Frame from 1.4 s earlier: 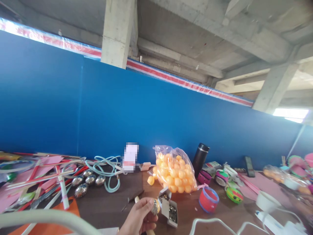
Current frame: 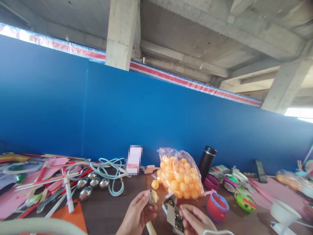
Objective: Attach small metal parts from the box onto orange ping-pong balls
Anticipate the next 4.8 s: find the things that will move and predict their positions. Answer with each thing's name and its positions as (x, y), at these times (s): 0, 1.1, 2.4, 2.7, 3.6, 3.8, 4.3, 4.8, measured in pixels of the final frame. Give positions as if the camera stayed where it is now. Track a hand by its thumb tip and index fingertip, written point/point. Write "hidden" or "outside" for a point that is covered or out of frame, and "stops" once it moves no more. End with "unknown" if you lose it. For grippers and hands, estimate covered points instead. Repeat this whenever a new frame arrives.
right hand: (178, 203)/(178, 203) (153, 198)/(151, 202) (156, 197)/(156, 206) (156, 198)/(156, 205) (155, 197)/(155, 205) (154, 197)/(154, 203) (153, 198)/(154, 206) (153, 197)/(154, 207)

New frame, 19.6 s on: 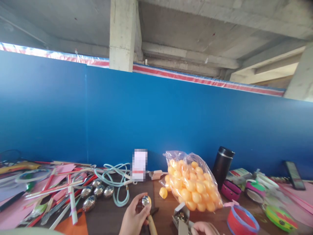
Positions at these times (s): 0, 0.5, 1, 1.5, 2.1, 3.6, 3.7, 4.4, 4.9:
orange ping-pong ball studded with metal tacks: (146, 201) (147, 201) (164, 220) (170, 234) outside outside stops
left hand: (151, 202)/(147, 194) (151, 202)/(148, 194) (166, 223)/(166, 209) outside/(174, 222) outside/(177, 232) outside outside outside outside

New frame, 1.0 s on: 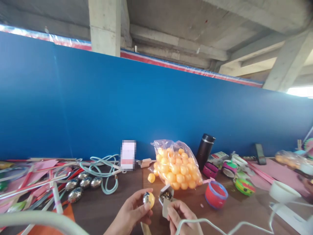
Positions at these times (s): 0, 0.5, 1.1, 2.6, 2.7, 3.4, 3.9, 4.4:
orange ping-pong ball studded with metal tacks: (149, 200) (154, 211) (155, 216) (155, 218) stops
left hand: (150, 202)/(151, 191) (158, 222)/(159, 201) (160, 232)/(161, 208) (160, 230)/(162, 211) (160, 230)/(162, 211) (161, 230)/(165, 212) (161, 231)/(165, 219) (161, 228)/(163, 222)
right hand: (168, 205)/(169, 217) (160, 214)/(161, 220) (159, 215)/(160, 221) (159, 216)/(162, 223) stops

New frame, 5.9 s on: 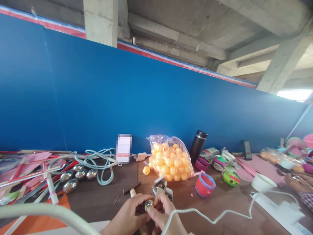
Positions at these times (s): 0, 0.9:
left hand: (152, 219)/(158, 201) (151, 212)/(155, 193)
right hand: (149, 205)/(156, 207) (154, 200)/(153, 202)

